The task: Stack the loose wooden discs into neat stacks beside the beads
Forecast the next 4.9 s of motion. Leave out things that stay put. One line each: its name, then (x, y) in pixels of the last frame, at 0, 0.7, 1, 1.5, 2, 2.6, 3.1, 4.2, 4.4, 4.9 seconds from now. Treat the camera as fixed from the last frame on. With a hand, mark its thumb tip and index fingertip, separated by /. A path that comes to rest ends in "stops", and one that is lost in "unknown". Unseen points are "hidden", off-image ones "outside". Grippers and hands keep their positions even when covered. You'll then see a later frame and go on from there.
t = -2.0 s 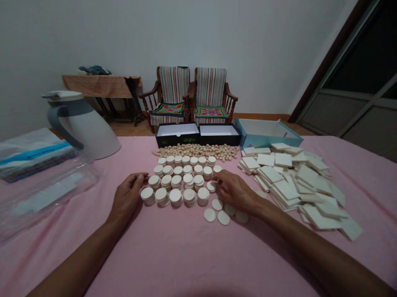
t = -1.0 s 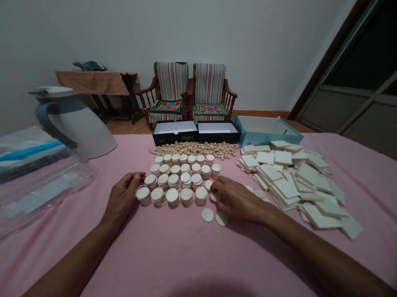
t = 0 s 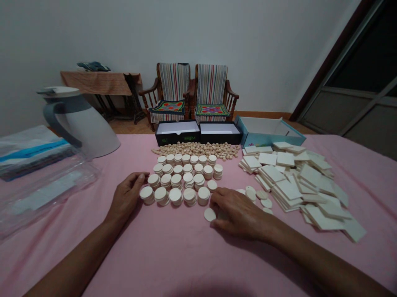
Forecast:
round wooden disc: (210, 214) (211, 220) (218, 213) (213, 182) (211, 184) (211, 184) hidden hidden hidden hidden
round wooden disc: (226, 220) (226, 220) (226, 220) (226, 220) (226, 220) (226, 220) (226, 220) (214, 182) stops
round wooden disc: (230, 209) (230, 209) (230, 209) (230, 209) (230, 208) (225, 196) (211, 184) hidden hidden hidden
left hand: (148, 175)/(151, 176) (150, 176)/(152, 176) (149, 176)/(152, 177) (143, 173)/(152, 177) (139, 171)/(150, 176) (140, 171)/(151, 177) (140, 171)/(152, 177) (142, 172)/(152, 178) stops
right hand: (218, 221)/(215, 212) (220, 221)/(215, 225) (227, 216)/(222, 213) (216, 188)/(215, 183) (238, 206)/(233, 204) (231, 198)/(225, 195) (217, 188)/(211, 181) (217, 187)/(213, 180) (219, 185)/(214, 178) (247, 197)/(240, 192)

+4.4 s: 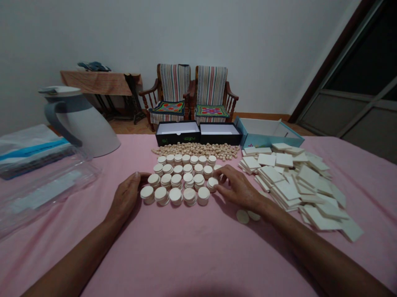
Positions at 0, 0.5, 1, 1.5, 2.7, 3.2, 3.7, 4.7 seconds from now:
round wooden disc: hidden (241, 193) (215, 179) (213, 181) stops
round wooden disc: (243, 216) (243, 216) (243, 216) (243, 216) (215, 200) stops
round wooden disc: (254, 215) (254, 215) (254, 215) (254, 215) hidden hidden hidden (220, 201)
right hand: (219, 185)/(214, 178) (246, 198)/(239, 192) (225, 184)/(213, 174) (230, 175)/(221, 168) (222, 204)/(220, 201) (225, 193)/(220, 190) (226, 194)/(221, 190) (224, 205)/(223, 202)

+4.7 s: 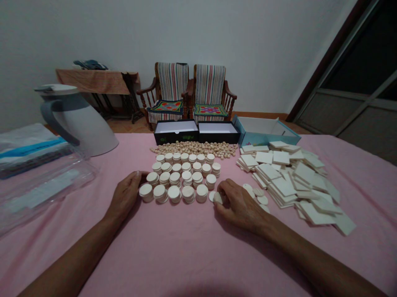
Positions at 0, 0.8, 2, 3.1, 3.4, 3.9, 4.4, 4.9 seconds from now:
round wooden disc: (250, 193) (250, 193) (248, 194) (214, 196) (214, 196) (214, 196) hidden hidden
round wooden disc: (247, 188) (247, 188) (247, 188) (247, 188) (247, 187) (222, 190) (214, 194) (214, 194)
right hand: (222, 202)/(221, 199) (218, 203)/(220, 199) (252, 197)/(245, 192) (252, 190)/(250, 186) (254, 191)/(244, 188) (226, 195)/(224, 191) (230, 185)/(229, 182) (250, 196)/(241, 193)

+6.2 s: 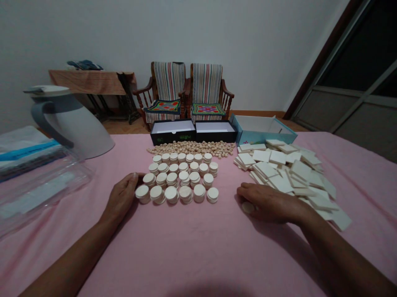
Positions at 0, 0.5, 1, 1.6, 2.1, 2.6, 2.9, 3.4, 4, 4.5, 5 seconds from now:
round wooden disc: (247, 207) (245, 204) (220, 192) (213, 192) (213, 192) (213, 192) (213, 192) hidden hidden hidden hidden
round wooden disc: hidden hidden hidden hidden (240, 191) (226, 191) (226, 191) (226, 191) (228, 192) (214, 190) (214, 190)
round wooden disc: hidden hidden hidden hidden hidden (238, 196) (234, 189) (214, 192) (214, 191) hidden hidden
right hand: (250, 206)/(246, 207) (253, 205)/(242, 204) (224, 197)/(224, 193) (236, 188)/(238, 186) (250, 193)/(246, 193) (243, 196)/(239, 196) (239, 193)/(234, 188) (225, 193)/(214, 185) (234, 194)/(228, 191) (219, 198)/(212, 189) (259, 209)/(255, 207)

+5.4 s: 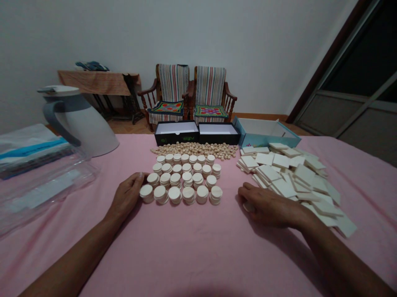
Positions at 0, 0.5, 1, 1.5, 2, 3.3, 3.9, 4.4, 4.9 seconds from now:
round wooden disc: (248, 206) (242, 203) (235, 199) (231, 193) (217, 191) (216, 188) stops
left hand: (148, 173)/(153, 177) (147, 174)/(153, 177) (146, 173)/(153, 177) (147, 174)/(153, 177) (146, 174)/(153, 177) (224, 251)/(229, 252) (249, 246)/(255, 248) (254, 247)/(261, 247) (265, 245)/(267, 237)
right hand: (249, 205)/(245, 207) (250, 207)/(240, 203) (244, 201)/(235, 200) (238, 197)/(233, 192) (220, 197)/(217, 189) (230, 184)/(228, 185) (230, 184)/(228, 185) (229, 183)/(226, 182) (304, 191)/(297, 179)

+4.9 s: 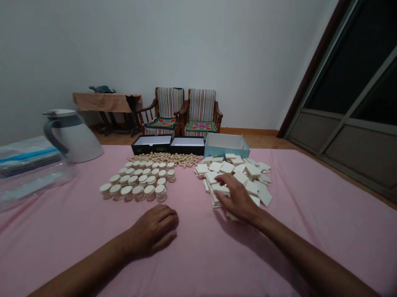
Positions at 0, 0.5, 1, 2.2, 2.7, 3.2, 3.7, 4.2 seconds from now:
pile of square wooden tiles: (239, 177) (236, 183) (229, 181) (222, 189) (224, 187) (223, 190) (223, 188) (225, 186)
left hand: (176, 232)/(181, 227) (222, 210)/(220, 182) (200, 209)/(201, 187) (201, 230)/(191, 188) (199, 230)/(191, 188) (200, 236)/(191, 190) (202, 239)/(193, 190) (202, 234)/(192, 189)
right hand: (218, 191)/(215, 182) (243, 198)/(239, 174) (221, 201)/(211, 183) (202, 177)/(200, 165) (202, 180)/(196, 174) (202, 165)/(201, 161) (210, 157)/(206, 150) (214, 168)/(211, 166)

